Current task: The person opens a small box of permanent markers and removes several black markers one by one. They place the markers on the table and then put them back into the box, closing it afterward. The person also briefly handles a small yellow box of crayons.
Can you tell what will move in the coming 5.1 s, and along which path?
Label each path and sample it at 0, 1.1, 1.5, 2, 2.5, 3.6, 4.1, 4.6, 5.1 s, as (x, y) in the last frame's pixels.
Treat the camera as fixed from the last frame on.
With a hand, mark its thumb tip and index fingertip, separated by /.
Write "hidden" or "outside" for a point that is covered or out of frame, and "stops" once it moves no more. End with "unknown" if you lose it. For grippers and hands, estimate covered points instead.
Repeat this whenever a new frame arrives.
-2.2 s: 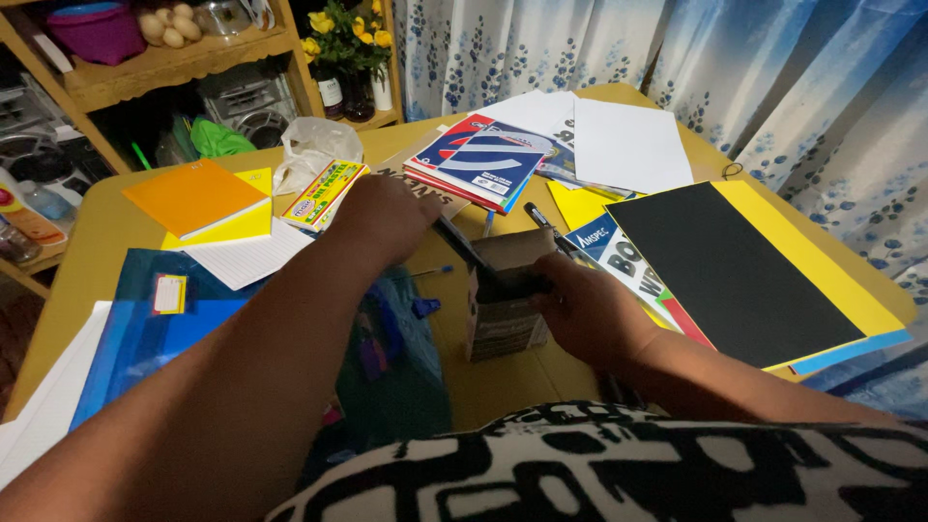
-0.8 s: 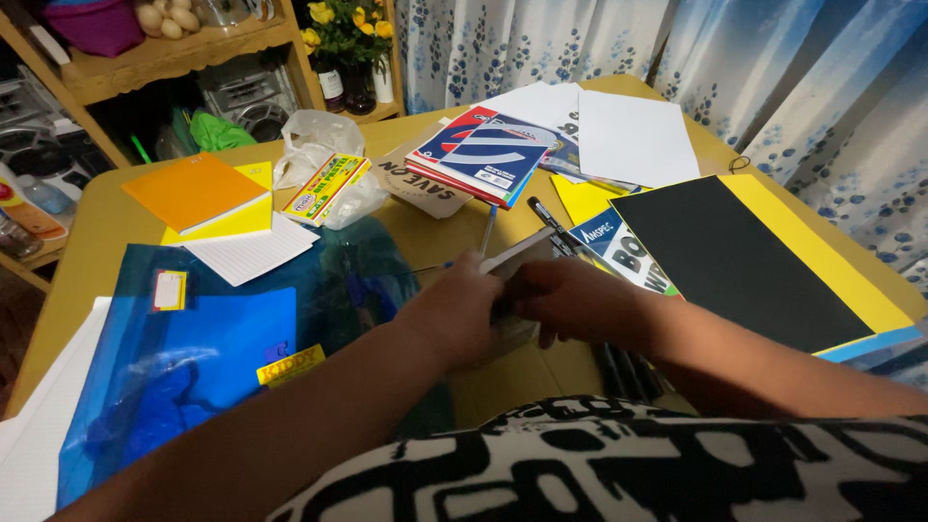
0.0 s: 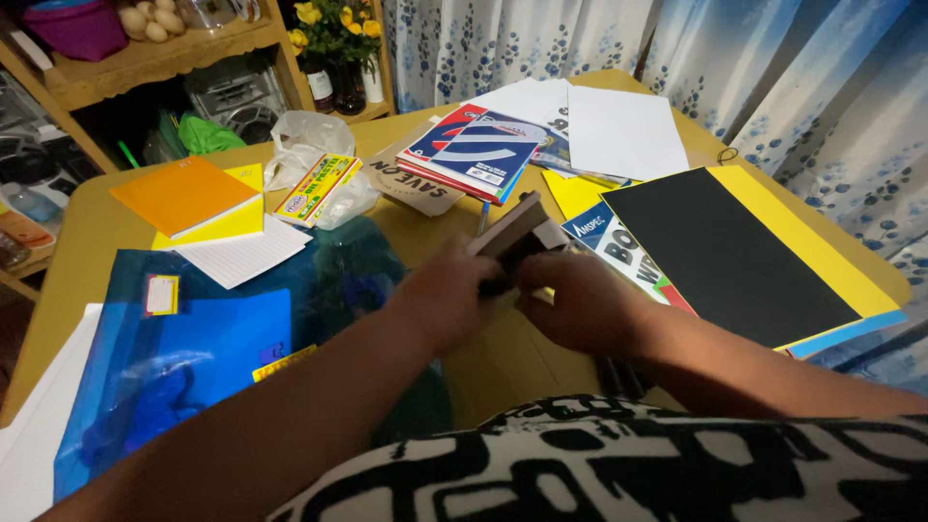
black permanent marker: (605, 374) (605, 374) (605, 374) (605, 374) (587, 342) (602, 212) (573, 246) (527, 275) (514, 281)
left hand: (496, 301)/(503, 281) (477, 283)/(488, 265) (476, 297)/(484, 271) (476, 297)/(482, 271) (481, 300)/(485, 275) (494, 305)/(496, 281) (492, 306)/(499, 282) (502, 319)/(509, 292) (500, 309)/(507, 287)
right hand: (527, 304)/(518, 286) (573, 271)/(571, 275) (579, 310)/(582, 307) (602, 329)/(603, 324) (584, 343)/(579, 328) (597, 216)/(635, 160) (555, 249)/(570, 236) (534, 284)/(529, 262) (534, 290)/(520, 280)

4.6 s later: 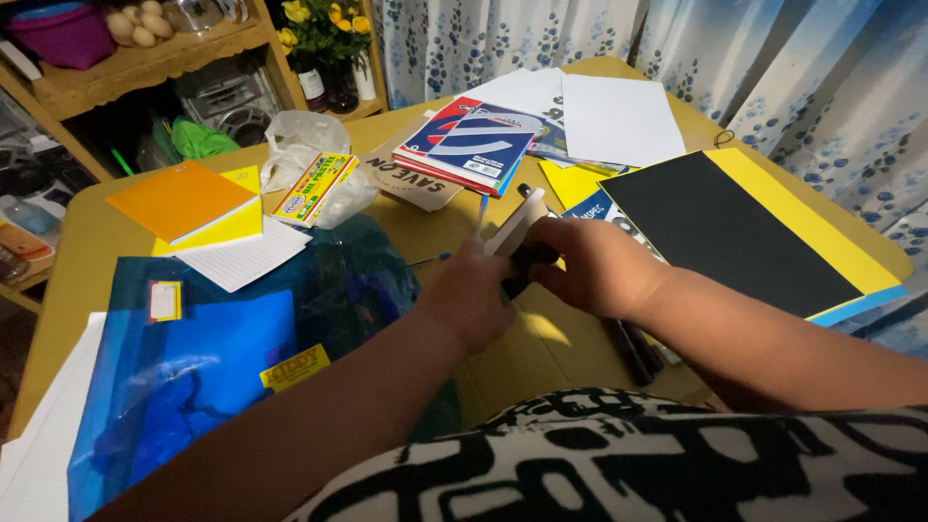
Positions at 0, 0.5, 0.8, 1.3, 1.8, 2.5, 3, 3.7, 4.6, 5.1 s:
black permanent marker: (626, 351) (626, 351) (626, 351) (626, 351) (606, 321) (591, 238) (581, 190) hidden hidden hidden
black permanent marker: (642, 348) (642, 348) (642, 348) (642, 348) (642, 348) (642, 348) (642, 348) (642, 348) (642, 348) (625, 311)
left hand: (506, 310)/(512, 284) (503, 301)/(510, 279) (504, 307)/(507, 280) (517, 301)/(521, 276) (516, 301)/(519, 270) (508, 299)/(507, 265) (502, 295)/(507, 262) (499, 298)/(512, 270) (510, 295)/(520, 266) (512, 299)/(520, 267)
right hand: (536, 275)/(530, 253) (537, 281)/(523, 272) (532, 282)/(522, 268) (602, 245)/(603, 257) (589, 327)/(608, 320) (594, 252)/(593, 203) (564, 202)/(592, 146) (556, 272)/(553, 274) (592, 328)/(580, 310) (615, 336)/(594, 299)

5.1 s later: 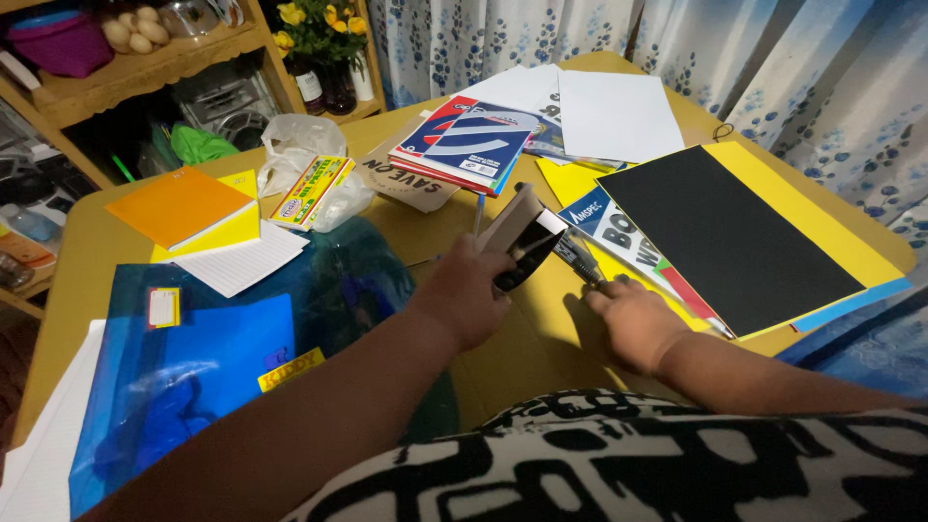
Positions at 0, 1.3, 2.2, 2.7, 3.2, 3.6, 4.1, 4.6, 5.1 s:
black permanent marker: (605, 318) (605, 191) (517, 246) hidden hidden hidden hidden hidden hidden
black permanent marker: (645, 318) (645, 318) (645, 318) (645, 318) (645, 318) (641, 314) (638, 310) (608, 190) (554, 226)
right hand: (611, 335)/(590, 297) (600, 199)/(610, 150) (552, 265)/(537, 244) (602, 225)/(599, 217) (587, 342)/(574, 333) (617, 333)/(605, 293) (624, 314)/(612, 304) (619, 184)/(638, 138) (581, 244)/(568, 213)

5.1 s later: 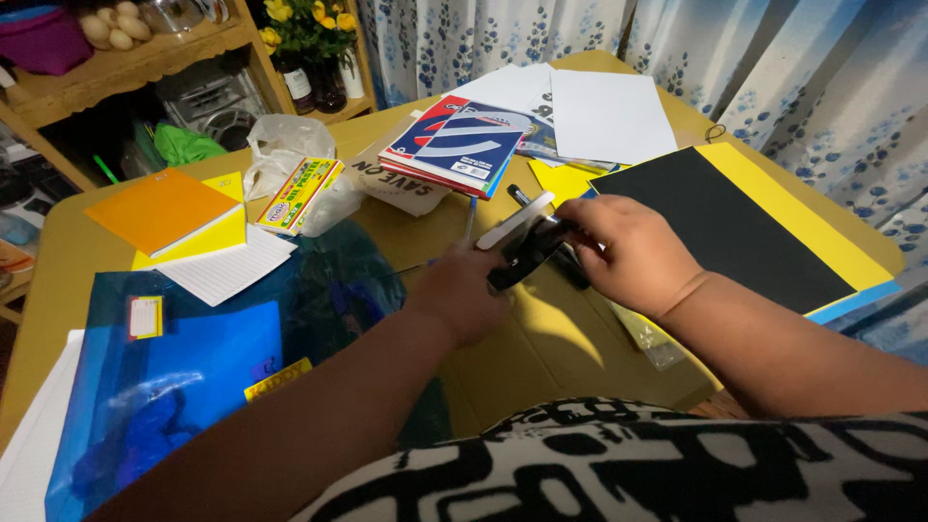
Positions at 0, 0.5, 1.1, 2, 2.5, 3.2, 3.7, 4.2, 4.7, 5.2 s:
small cardboard marker box: (521, 242) (523, 248) (520, 247) (529, 261) (528, 259) (526, 257) (523, 261) (521, 260) (521, 252) (523, 247)
left hand: (503, 294)/(507, 266) (506, 299)/(509, 272) (504, 301)/(498, 276) (502, 312)/(511, 289) (504, 313)/(507, 284) (508, 310)/(508, 278) (498, 310)/(503, 284) (497, 309)/(503, 281) (511, 280)/(497, 287) (506, 284)/(496, 270)
right hand: (575, 246)/(562, 214) (570, 258)/(552, 238) (586, 265)/(580, 243) (577, 282)/(542, 257) (581, 278)/(553, 258) (580, 259)/(574, 243) (573, 248)/(570, 245) (574, 246)/(568, 247) (569, 243)/(577, 237) (620, 233)/(618, 238)

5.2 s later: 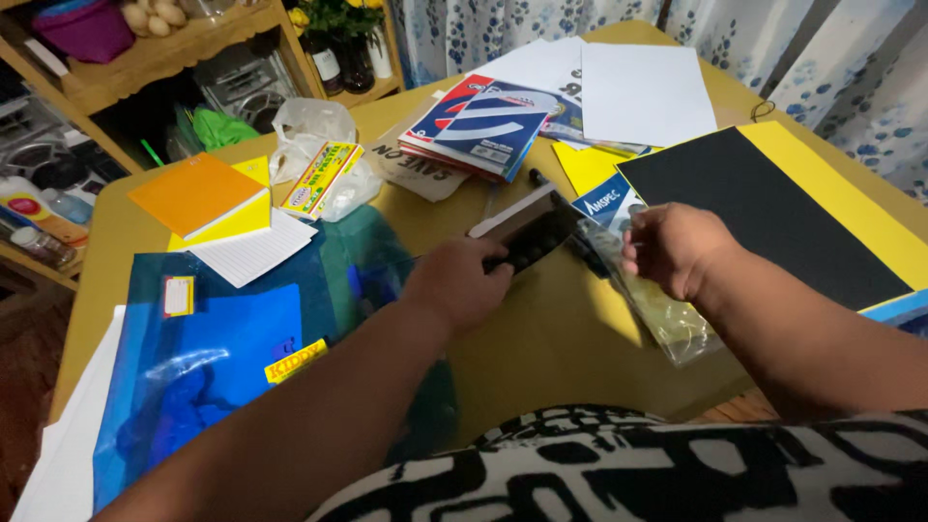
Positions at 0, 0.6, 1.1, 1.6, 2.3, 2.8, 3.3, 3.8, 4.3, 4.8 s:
small cardboard marker box: (528, 232) (517, 231) (513, 232) (511, 228) (516, 226) (499, 226) (494, 234) (493, 225) (497, 223) (512, 224)
black permanent marker: (587, 255) (587, 255) (574, 239) (591, 232) (597, 145) (514, 220) (490, 238) (463, 254) hidden hidden
left hand: (508, 270)/(501, 255) (501, 271)/(495, 258) (499, 267)/(491, 256) (500, 268)/(492, 254) (503, 271)/(499, 239) (498, 267)/(492, 239) (508, 269)/(498, 245) (502, 258)/(488, 241) (508, 266)/(492, 252) (500, 241)/(485, 242)
right hand: (637, 219)/(634, 224) (576, 287)/(569, 256) (579, 286)/(565, 273) (580, 247)/(589, 221) (605, 147)/(608, 135) (528, 238)/(526, 211) (506, 243)/(507, 231) (492, 243)/(488, 235) (492, 244)/(515, 239) (562, 208)/(570, 222)

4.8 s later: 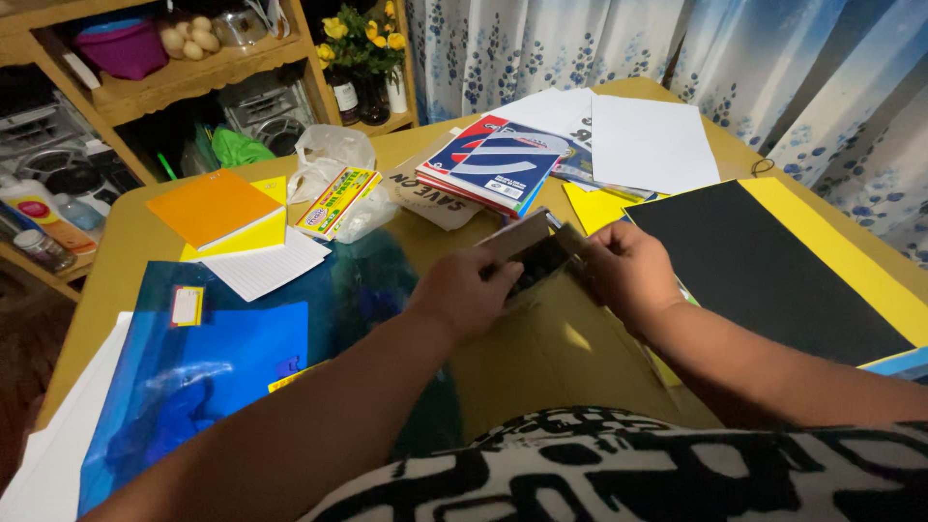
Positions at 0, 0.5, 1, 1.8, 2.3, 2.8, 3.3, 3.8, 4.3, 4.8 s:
small cardboard marker box: (529, 257) (519, 268) (515, 273) (520, 265) (528, 264) (529, 269) (508, 267) (509, 267) (503, 269) (519, 312)
black permanent marker: (566, 232) (566, 232) (566, 232) (595, 249) (624, 206) (599, 241) (550, 261) (545, 243) (517, 265) (510, 282)
left hand: (518, 272)/(502, 273) (510, 272)/(491, 271) (505, 273)/(490, 273) (507, 281)/(489, 277) (511, 273)/(510, 269) (514, 279)/(512, 272) (506, 288)/(503, 267) (496, 291)/(499, 265) (494, 284)/(496, 267) (500, 283)/(496, 277)
right hand: (577, 245)/(585, 259) (566, 309)/(565, 280) (590, 329)/(581, 320) (589, 272)/(608, 229) (608, 237)/(609, 194) (591, 247)/(592, 225) (558, 277)/(542, 250) (541, 253)/(540, 236) (533, 276)/(535, 247) (537, 279)/(541, 279)

